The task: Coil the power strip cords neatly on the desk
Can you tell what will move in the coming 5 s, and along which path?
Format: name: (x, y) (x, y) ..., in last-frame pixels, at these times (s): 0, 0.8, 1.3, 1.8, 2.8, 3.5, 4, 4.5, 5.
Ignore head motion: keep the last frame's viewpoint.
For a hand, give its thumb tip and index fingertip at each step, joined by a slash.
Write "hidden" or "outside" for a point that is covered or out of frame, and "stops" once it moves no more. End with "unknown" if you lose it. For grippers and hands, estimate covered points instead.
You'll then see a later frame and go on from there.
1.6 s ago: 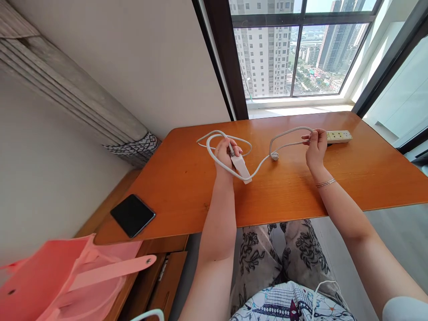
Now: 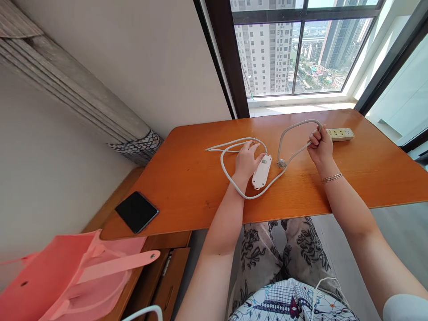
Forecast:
white power strip with cord: (261, 172) (259, 175) (275, 165) (276, 165) (282, 172) (281, 171) (281, 170) (279, 168) (277, 166)
left hand: (263, 154)/(262, 146) (247, 174)/(248, 168) (272, 164)/(266, 168) (292, 212)/(287, 203) (281, 160)/(279, 148) (290, 153)/(289, 156) (288, 148)/(278, 147) (277, 143)/(279, 148) (267, 136)/(273, 122)
right hand: (324, 117)/(319, 130) (340, 114)/(332, 127) (331, 116)/(327, 125) (345, 117)/(344, 121) (340, 112)/(336, 120) (317, 120)/(316, 121) (303, 128)/(306, 133) (303, 127)/(298, 135) (282, 150)/(280, 147)

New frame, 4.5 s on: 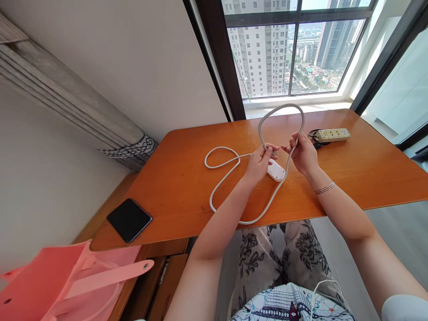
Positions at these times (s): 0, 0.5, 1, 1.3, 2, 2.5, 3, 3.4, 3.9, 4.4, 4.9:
left hand: (273, 145)/(275, 150) (261, 139)/(267, 124) (274, 159)/(286, 146) (257, 150)/(264, 139) (275, 181)/(272, 182) (276, 155)/(272, 157) (273, 152)/(270, 158) (251, 136)/(252, 150) (261, 144)/(261, 154) (257, 143)/(261, 154) (253, 147)/(260, 153)
right hand: (298, 129)/(294, 137) (279, 152)/(276, 149) (274, 164)/(274, 162) (280, 168)/(278, 165) (279, 161)/(270, 150) (281, 151)/(282, 157) (283, 137)/(279, 152) (279, 142)/(280, 156) (276, 151)/(275, 141) (278, 149)/(276, 144) (276, 151)/(274, 147)

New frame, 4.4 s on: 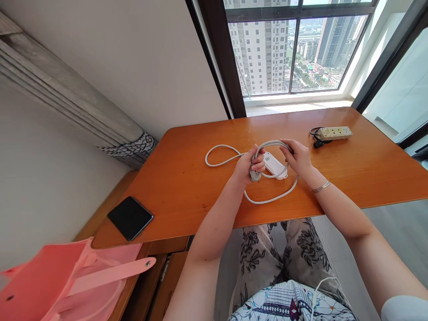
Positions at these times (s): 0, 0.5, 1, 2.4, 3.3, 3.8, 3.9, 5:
left hand: (258, 141)/(263, 152) (254, 144)/(261, 151) (244, 142)/(249, 148) (242, 138)/(250, 149) (265, 156)/(254, 159) (277, 163)/(265, 162) (274, 161)/(263, 161) (265, 157)/(262, 151)
right hand: (280, 147)/(277, 142) (278, 149)/(276, 145) (275, 150)/(274, 140) (281, 144)/(276, 150) (262, 178)/(256, 157) (257, 189)/(249, 170) (257, 188)/(249, 169) (258, 200)/(261, 188)

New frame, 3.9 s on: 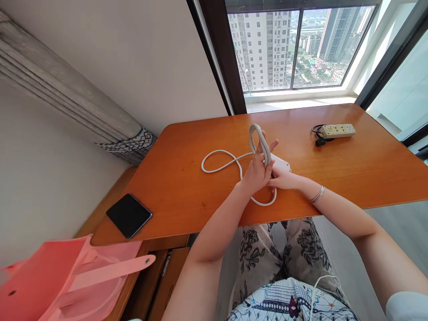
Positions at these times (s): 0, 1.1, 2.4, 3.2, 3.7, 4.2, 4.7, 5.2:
white power strip with cord: (276, 164) (275, 163) (268, 160) (270, 160) (271, 160) (273, 161) (269, 160) (274, 161)
left hand: (275, 159)/(264, 159) (266, 156)/(263, 148) (248, 149)/(264, 146) (247, 148)/(253, 143) (252, 155)/(257, 144) (274, 175)/(274, 164) (282, 170)/(283, 164) (272, 162)/(267, 167)
right hand: (257, 186)/(249, 167) (259, 199)/(262, 186) (265, 183)/(269, 175) (269, 191)/(274, 186) (267, 192)/(273, 187) (268, 165)/(275, 162) (270, 154)/(268, 155) (283, 141)/(285, 149)

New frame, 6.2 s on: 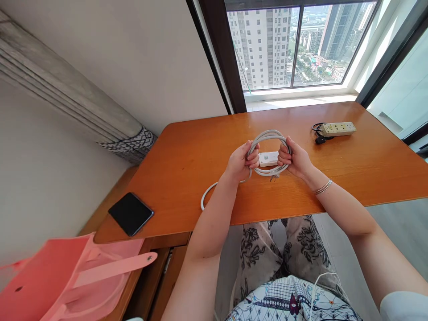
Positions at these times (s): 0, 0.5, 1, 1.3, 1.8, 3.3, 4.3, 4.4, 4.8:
white power strip with cord: (270, 159) (272, 158) (275, 158) (276, 157) (274, 156) (274, 155) (282, 157) (285, 156) (272, 141)
left hand: (254, 134)/(257, 149) (268, 144)/(263, 157) (267, 149)/(268, 156) (264, 146)/(265, 155) (258, 137)/(258, 153) (282, 170)/(282, 167) (210, 103)/(233, 133) (201, 104)/(223, 139) (233, 120)/(240, 146)
right hand: (285, 129)/(287, 151) (276, 147)/(272, 139) (277, 143)/(278, 144) (286, 134)/(285, 136) (284, 137)/(281, 135) (285, 133)/(284, 142) (243, 171)/(244, 170) (253, 155)/(254, 160) (274, 142)/(275, 138)

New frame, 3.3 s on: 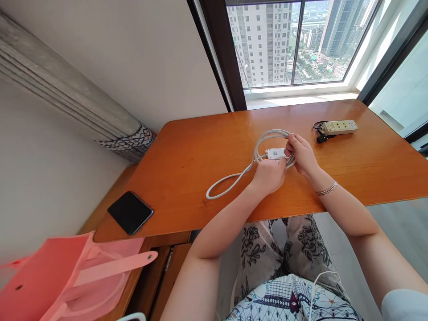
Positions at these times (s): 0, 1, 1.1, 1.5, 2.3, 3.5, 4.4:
white power strip with cord: (276, 153) (284, 156) (287, 154) (274, 140) (280, 147) (284, 151) (283, 150)
left hand: (283, 169)/(283, 166) (211, 99)/(234, 131) (201, 100)/(224, 137) (234, 117)/(241, 145) (235, 130)/(247, 137) (248, 135)/(253, 145) (262, 138)/(259, 151)
right hand: (287, 131)/(285, 140) (243, 169)/(245, 169) (254, 154)/(255, 158) (276, 141)/(276, 136) (282, 133)/(271, 147) (283, 133)/(278, 140) (278, 145)/(286, 140)

